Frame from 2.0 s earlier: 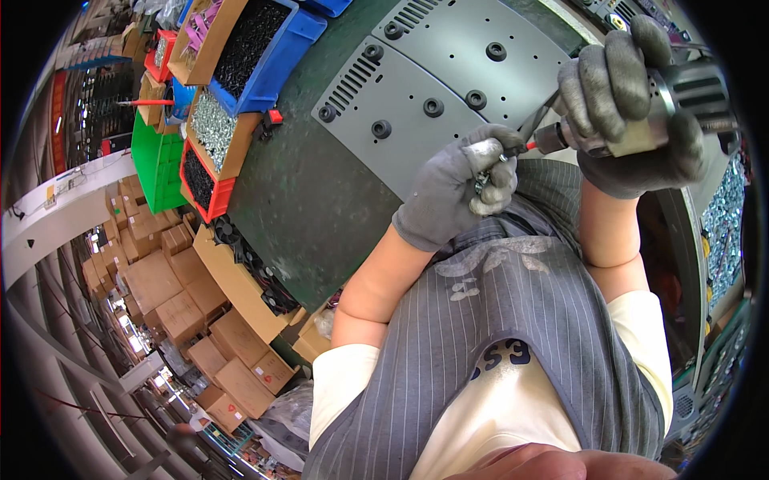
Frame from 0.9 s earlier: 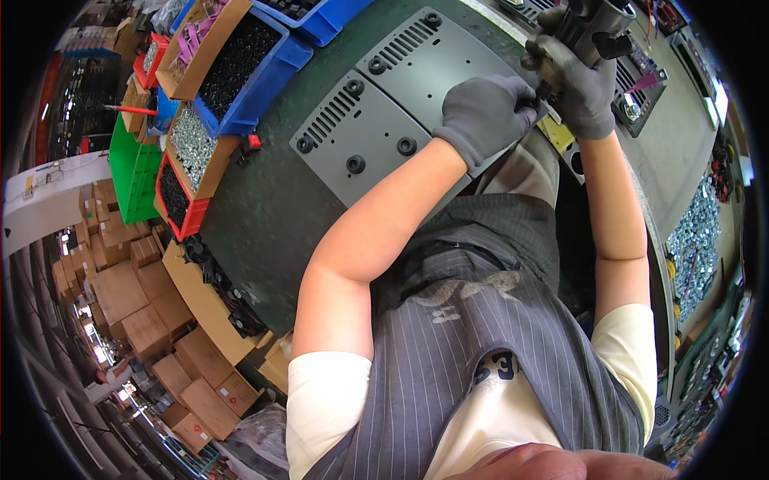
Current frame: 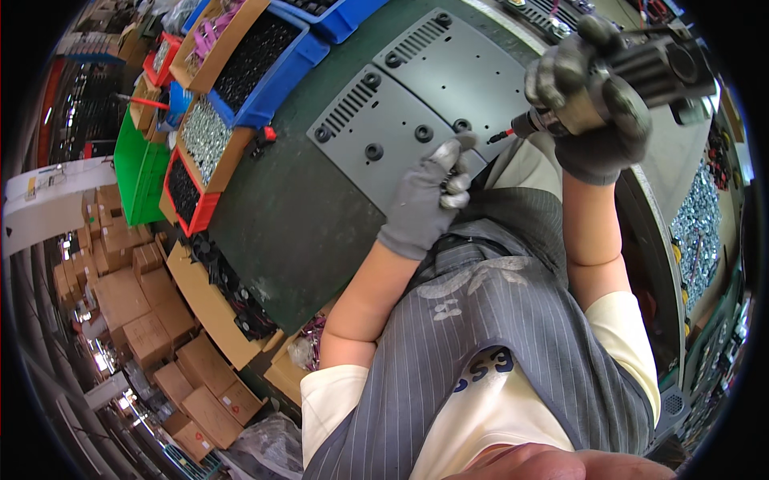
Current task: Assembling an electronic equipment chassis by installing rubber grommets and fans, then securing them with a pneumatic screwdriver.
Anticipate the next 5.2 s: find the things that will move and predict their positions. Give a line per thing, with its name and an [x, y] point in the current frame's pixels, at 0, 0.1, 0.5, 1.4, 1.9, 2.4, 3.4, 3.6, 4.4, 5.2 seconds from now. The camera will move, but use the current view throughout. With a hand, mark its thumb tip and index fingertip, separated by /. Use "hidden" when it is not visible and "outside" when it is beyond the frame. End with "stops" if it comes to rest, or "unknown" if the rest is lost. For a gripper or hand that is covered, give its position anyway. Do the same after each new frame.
pneumatic screwdriver: [607, 94] [608, 108] [595, 140] [581, 92] [528, 68] [558, 78] [534, 114] [549, 110] [562, 108] [502, 92]
black rubber grommet: [461, 126] [461, 126] [461, 126] [484, 144] [489, 141] [482, 147] stops
black rubber grommet: [423, 133] [423, 133] [423, 133] [423, 133] [423, 133] [423, 133] [423, 133] [423, 133] [468, 163] [473, 159]
handful of small screws: [449, 180] [457, 183] [467, 194] hidden hidden [380, 150] [422, 203] [426, 199] hidden hidden
left hand: [440, 142]/[465, 138] [454, 146]/[484, 153] [465, 153]/[498, 171] [491, 154]/[481, 135] [497, 153]/[478, 137] [371, 122]/[387, 110] [422, 172]/[449, 158] [430, 170]/[457, 154] [476, 171]/[466, 151] [486, 171]/[465, 157]
right hand: [623, 102]/[565, 17] [629, 122]/[578, 29] [615, 165]/[594, 66] [575, 91]/[557, 42] [483, 111]/[470, 60] [544, 90]/[505, 24] [563, 128]/[494, 43] [584, 109]/[531, 37] [547, 115]/[530, 59] [463, 138]/[453, 93]

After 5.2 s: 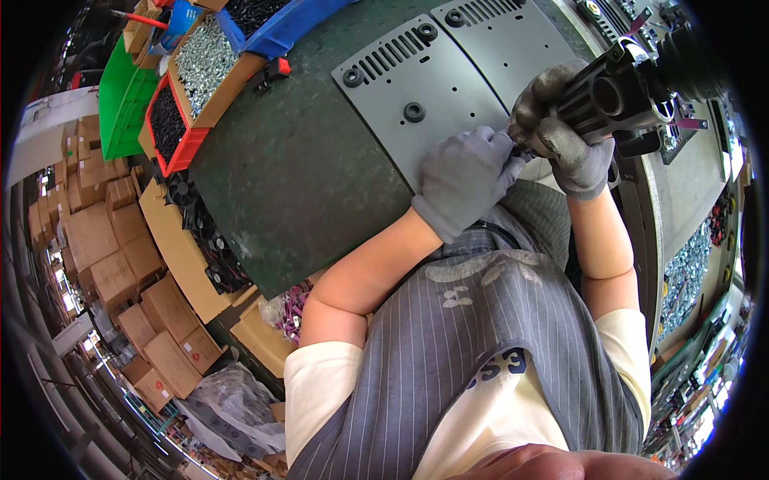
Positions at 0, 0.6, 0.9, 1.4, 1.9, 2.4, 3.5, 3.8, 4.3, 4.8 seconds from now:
pneumatic screwdriver: [595, 102] [631, 113] [625, 155] [618, 174] [601, 148] [563, 176] [488, 182] [480, 117] [464, 214] [438, 134]
black rubber grommet: [413, 112] [413, 112] [413, 112] [413, 112] [409, 109] [420, 206] hidden hidden hidden [436, 206]
handful of small screws: hidden [418, 144] [443, 173] [439, 199] hidden hidden hidden hidden hidden hidden
left hand: [523, 163]/[504, 142] [415, 102]/[442, 96] [445, 132]/[474, 131] [451, 158]/[488, 159] [421, 120]/[404, 99] [431, 213]/[417, 184] [458, 205]/[440, 185] [455, 205]/[431, 182] [393, 174]/[375, 143] [283, 56]/[277, 40]
right hand: [540, 132]/[538, 79] [612, 132]/[586, 34] [629, 163]/[590, 36] [652, 191]/[609, 67] [632, 160]/[579, 59] [561, 190]/[540, 92] [427, 222]/[438, 162] [421, 199]/[405, 129] [461, 184]/[424, 158] [453, 168]/[424, 141]

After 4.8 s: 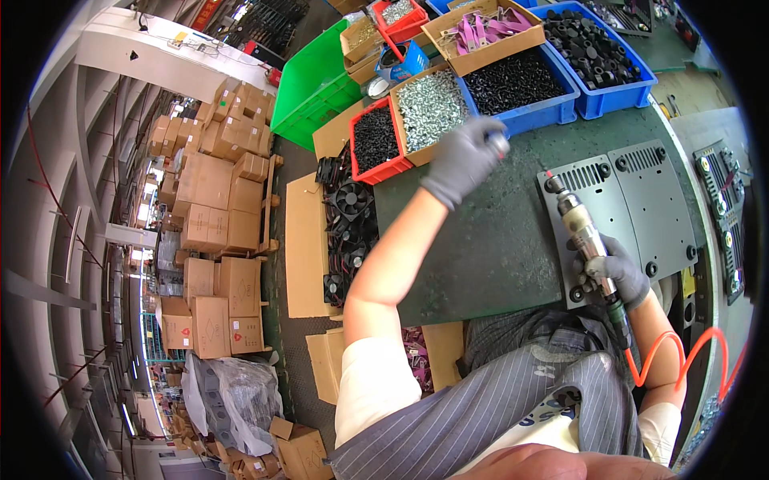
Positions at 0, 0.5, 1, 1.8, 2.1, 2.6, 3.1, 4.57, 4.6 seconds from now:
pneumatic screwdriver: [589, 246] [591, 242] [593, 242] [598, 247] [596, 244] [601, 247] [637, 321] [638, 359] [637, 360]
left hand: [505, 143]/[501, 128] [375, 102]/[380, 94] [409, 101]/[401, 83] [367, 145]/[362, 141] [353, 141]/[350, 137] [393, 130]/[400, 124] [569, 215]/[584, 215] [572, 210]/[585, 193] [575, 209]/[590, 194]
right hand: [594, 273]/[575, 249] [605, 275]/[583, 232] [608, 272]/[586, 235] [611, 277]/[591, 241] [611, 275]/[590, 238] [610, 282]/[592, 230] [633, 375]/[632, 308] [629, 392]/[639, 346] [628, 390]/[638, 345]

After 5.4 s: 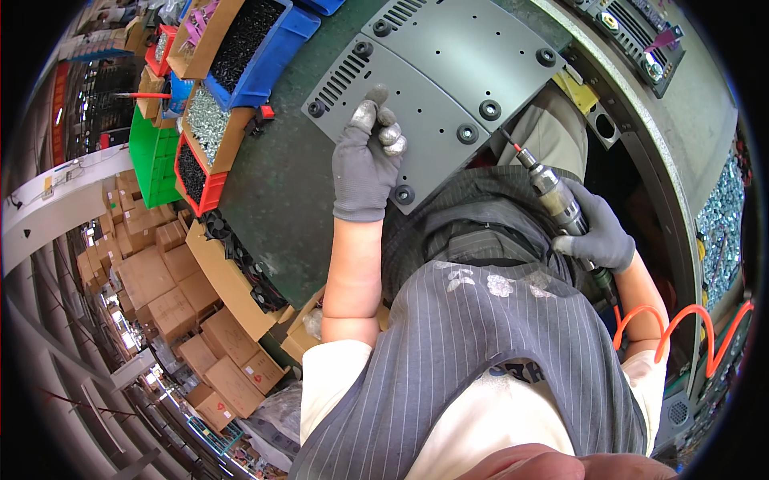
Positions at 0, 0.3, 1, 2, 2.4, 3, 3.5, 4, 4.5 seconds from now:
pneumatic screwdriver: [562, 210] [568, 224] [448, 233] [532, 204] [526, 225] [513, 199] [503, 189] [559, 223] [657, 199]
gray metal chassis: [408, 124] [408, 124] [408, 124] [392, 131] [383, 80] [385, 73] [371, 84] stops
left hand: [362, 106]/[382, 88] [359, 118]/[384, 111] [377, 136]/[401, 141] [394, 209]/[352, 211] [397, 129]/[360, 119] [394, 131]/[375, 109] [334, 110]/[341, 98] [189, 167]/[184, 155] [270, 174]/[269, 154]
right hand: [561, 247]/[554, 183] [570, 267]/[560, 200] [499, 278]/[473, 192] [573, 263]/[532, 172] [565, 286]/[522, 191] [556, 257]/[519, 162] [565, 260]/[536, 157] [594, 259]/[581, 185] [647, 190]/[640, 188]

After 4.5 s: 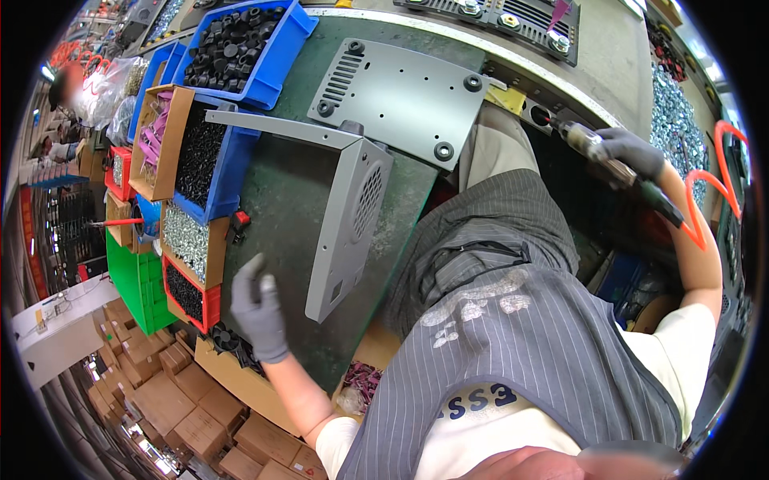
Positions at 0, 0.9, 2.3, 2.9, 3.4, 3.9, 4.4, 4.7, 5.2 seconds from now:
pneumatic screwdriver: [607, 158] [578, 99] stops
gray metal chassis: [342, 174] [342, 188] [346, 217] stops
gray metal chassis: [402, 102] [408, 101] [345, 112] [298, 85] [385, 88] [406, 64] [404, 77] [377, 84] [397, 117]
red and black switch: [240, 220] [240, 220] [246, 216] [294, 210] [432, 45] [419, 42] [399, 35] [412, 41] [418, 41]
red and black switch: [237, 235] [237, 235] hidden hidden hidden hidden hidden [280, 55] [359, 144]
left hand: [264, 275]/[258, 256] [307, 313]/[289, 307] [266, 214]/[240, 209] [364, 203]/[335, 147] [373, 36]/[345, 40] [427, 59]/[373, 57] [409, 34]/[362, 43] outside [288, 107]/[289, 65]
right hand: [597, 154]/[591, 154] [466, 161]/[460, 170] [442, 73]/[411, 25] [388, 208]/[315, 167] [451, 42]/[444, 31] [434, 39]/outside [411, 45]/[398, 5] [430, 27]/outside [384, 183]/[333, 107]

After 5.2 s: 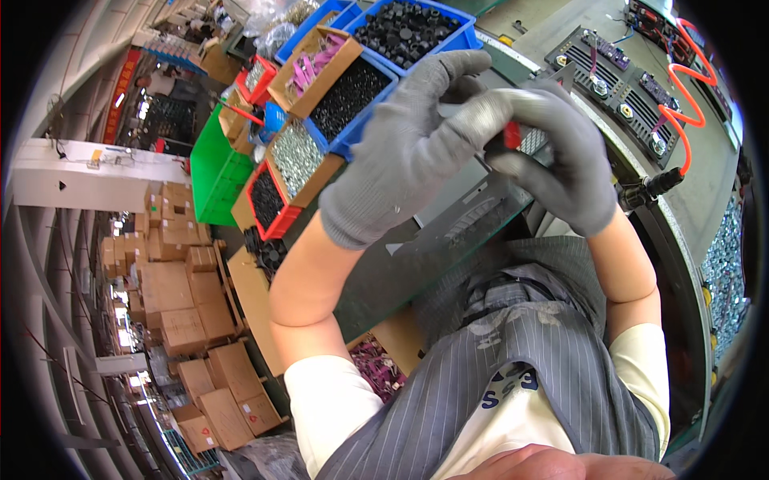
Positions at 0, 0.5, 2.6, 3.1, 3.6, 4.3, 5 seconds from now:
gray metal chassis: [451, 210] [421, 166] [458, 179] [443, 173] stops
gray metal chassis: [529, 134] [529, 134] [549, 113] [541, 88] [533, 91] [539, 95] [518, 109]
red and black switch: [506, 137] [466, 209] [480, 171] stops
black cooling fan: hidden hidden hidden [292, 343] [301, 337] [294, 310] [258, 273]
left hand: [476, 97]/[475, 74] [475, 242]/[447, 210] [481, 231]/[470, 219] [308, 298]/[288, 299] [318, 333]/[291, 344] [316, 297]/[290, 309] [287, 275]/[252, 275]
right hand: [503, 172]/[499, 111] [496, 223]/[479, 207] [634, 89]/[628, 91] [609, 70]/[594, 69] [609, 75]/[585, 69] [618, 77]/[604, 73] [600, 86]/[584, 92]

